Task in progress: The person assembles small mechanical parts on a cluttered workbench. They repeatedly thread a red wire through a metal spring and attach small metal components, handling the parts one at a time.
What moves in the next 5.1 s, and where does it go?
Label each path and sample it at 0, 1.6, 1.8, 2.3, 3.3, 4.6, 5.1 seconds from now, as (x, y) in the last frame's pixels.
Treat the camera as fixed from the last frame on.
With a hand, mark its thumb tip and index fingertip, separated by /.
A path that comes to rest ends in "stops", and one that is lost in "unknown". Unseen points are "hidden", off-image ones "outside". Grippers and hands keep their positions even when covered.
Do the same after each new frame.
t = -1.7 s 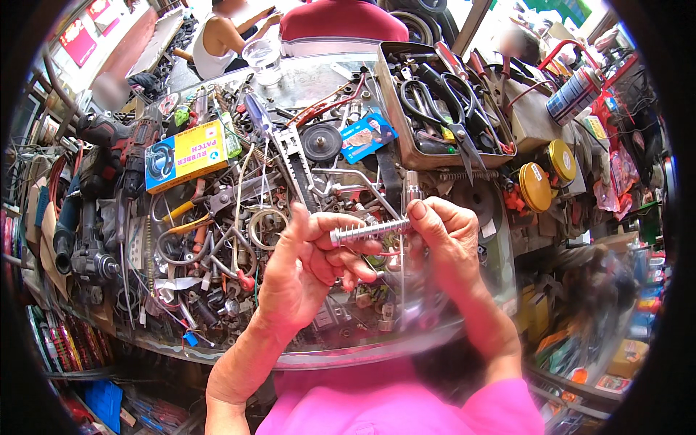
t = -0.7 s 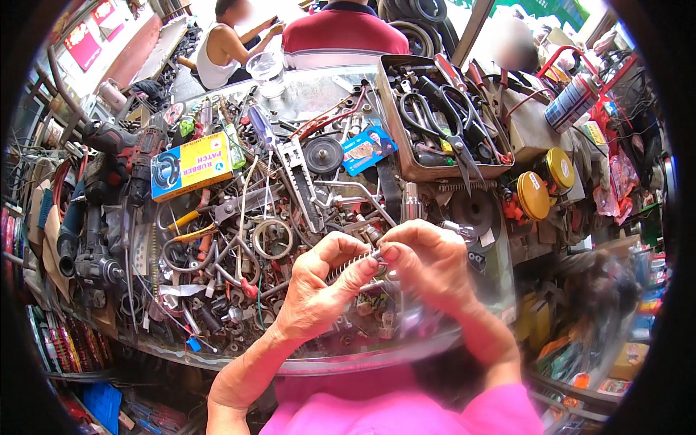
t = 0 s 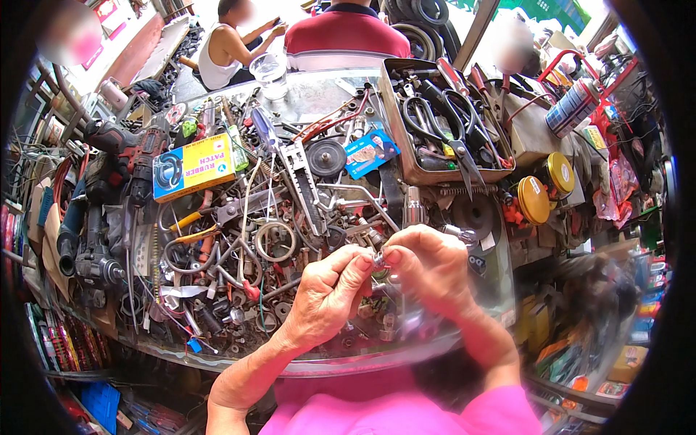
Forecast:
silver coil spring: (375, 260) (371, 262) (355, 269) (374, 258) (380, 255) (412, 221) (402, 191)
silver metal bolt: (371, 262) (368, 264) (355, 269) (370, 260) (366, 258) (363, 254) (347, 250)
left hand: (372, 265)/(377, 265) (375, 264)/(369, 247) (373, 265)/(363, 244) (371, 259)/(369, 246) (359, 250)/(379, 262) (353, 250)/(367, 259) (347, 245)/(341, 259)
right hand: (387, 254)/(386, 251) (386, 250)/(384, 249) (386, 247)/(384, 246) (385, 246)/(383, 246) (392, 240)/(389, 241) (449, 198)/(441, 199) (419, 219)/(428, 202)

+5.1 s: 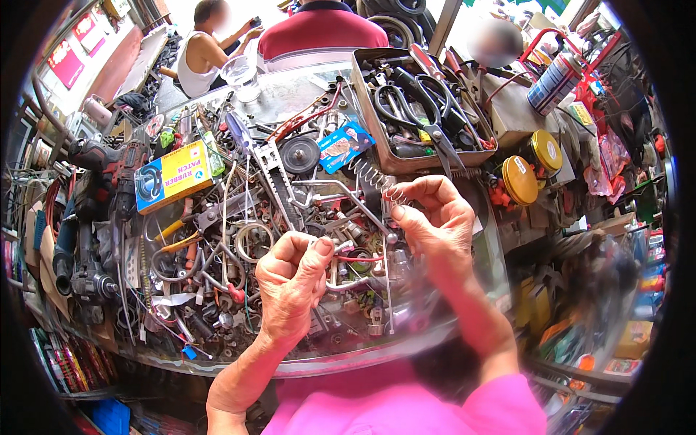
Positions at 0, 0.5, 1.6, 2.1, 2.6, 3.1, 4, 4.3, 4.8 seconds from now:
silver coil spring: (377, 182) (336, 210) (343, 258) (395, 197) (364, 216) (358, 224) (358, 224) (361, 229) (341, 236)
silver metal bolt: (324, 246) (307, 247) (321, 249) (328, 275) (324, 275) (336, 250) (338, 249) (341, 250) (327, 246)
left hand: (324, 241)/(320, 255) (329, 246)/(315, 225) (329, 260)/(328, 249) (325, 249)/(346, 256) (324, 248)/(340, 255) (319, 243)/(333, 247) (328, 247)/(340, 250) (325, 249)/(343, 252) (334, 250)/(338, 235)
right hand: (397, 209)/(406, 190) (366, 245)/(372, 227) (340, 295)/(333, 211) (371, 230)/(400, 177) (351, 251)/(375, 189) (417, 189)/(420, 171) (391, 211)/(394, 189) (358, 240)/(362, 209) (356, 261)/(352, 205)

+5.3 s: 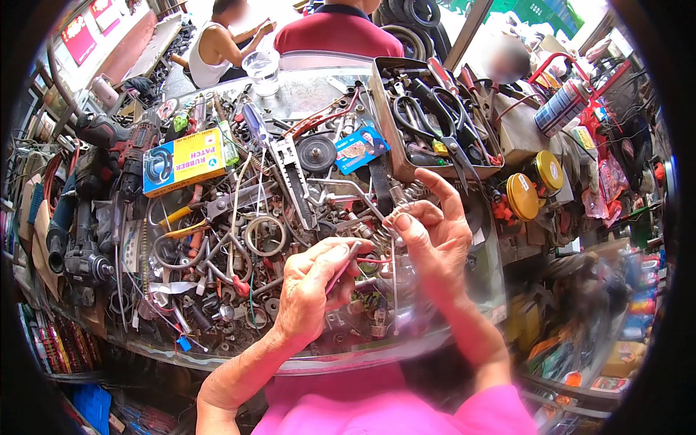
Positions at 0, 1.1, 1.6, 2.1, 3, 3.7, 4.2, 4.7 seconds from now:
silver coil spring: (400, 215) (394, 223) (374, 240) hidden hidden hidden hidden hidden
silver metal bolt: (343, 266) (362, 251) (357, 249) (352, 245) (361, 256) (358, 261) (360, 268) (353, 263)
left hand: (341, 250)/(365, 247) (362, 258)/(365, 258) (345, 244)/(353, 242) (349, 250)/(354, 232) (349, 255)/(351, 245) (344, 258)/(354, 243) (347, 266)/(353, 258) (340, 258)/(348, 259)
right hand: (398, 220)/(420, 173) (386, 239)/(416, 185) (363, 262)/(383, 206) (408, 226)/(390, 205) (371, 256)/(363, 241) (358, 271)/(357, 240) (353, 280)/(347, 258) (364, 268)/(362, 226)

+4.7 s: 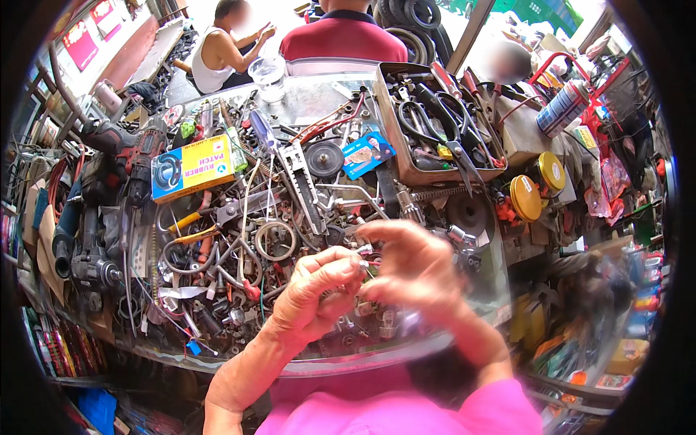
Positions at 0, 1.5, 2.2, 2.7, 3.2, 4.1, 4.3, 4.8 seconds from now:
left hand: (350, 262)/(358, 262) (359, 267)/(359, 265) (351, 265)/(351, 265) (349, 268)/(346, 268) (346, 267)/(344, 271) (355, 272)/(352, 272) (355, 273)/(352, 274) (352, 272)/(349, 277)
right hand: (373, 271)/(371, 230) (385, 262)/(368, 247) (368, 271)/(361, 245) (368, 276)/(357, 256) (371, 277)/(359, 256) (371, 279)/(361, 262) stops

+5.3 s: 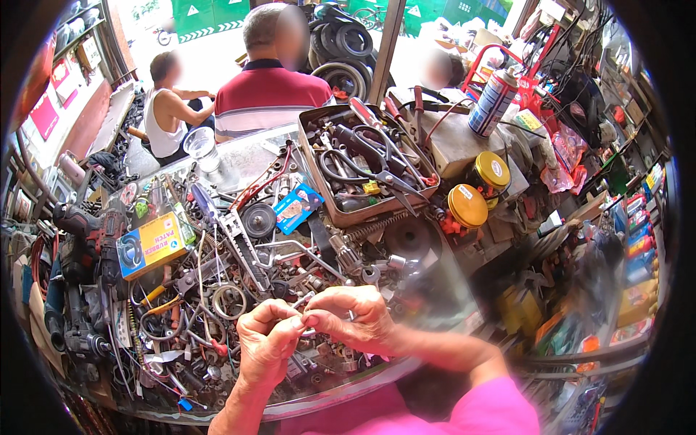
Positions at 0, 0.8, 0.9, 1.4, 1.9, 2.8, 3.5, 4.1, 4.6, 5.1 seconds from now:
right hand: (309, 320)/(306, 310) (315, 320)/(318, 321) (315, 319)/(315, 319) (309, 325)/(300, 306) (310, 330)/(303, 310) (312, 330)/(310, 313) (311, 332)/(328, 327) (310, 324)/(306, 304) (311, 326)/(305, 310) (312, 331)/(305, 311)

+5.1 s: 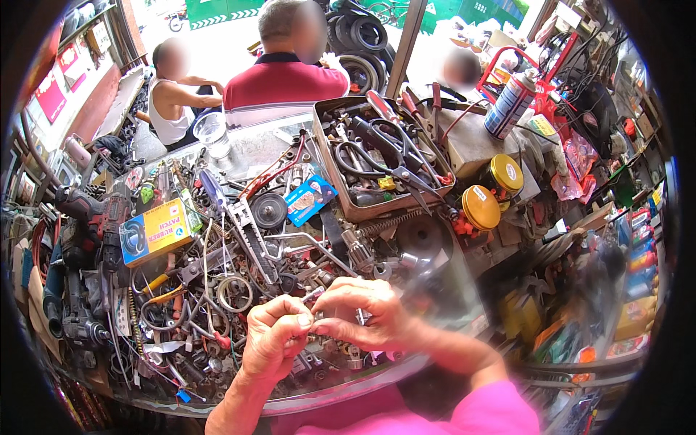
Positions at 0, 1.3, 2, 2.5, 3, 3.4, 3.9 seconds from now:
right hand: (321, 327)/(315, 307) (323, 328)/(322, 312) (321, 329)/(325, 315) (319, 325)/(330, 318) (319, 325)/(339, 324) (328, 320)/(343, 323) (322, 320)/(322, 306)

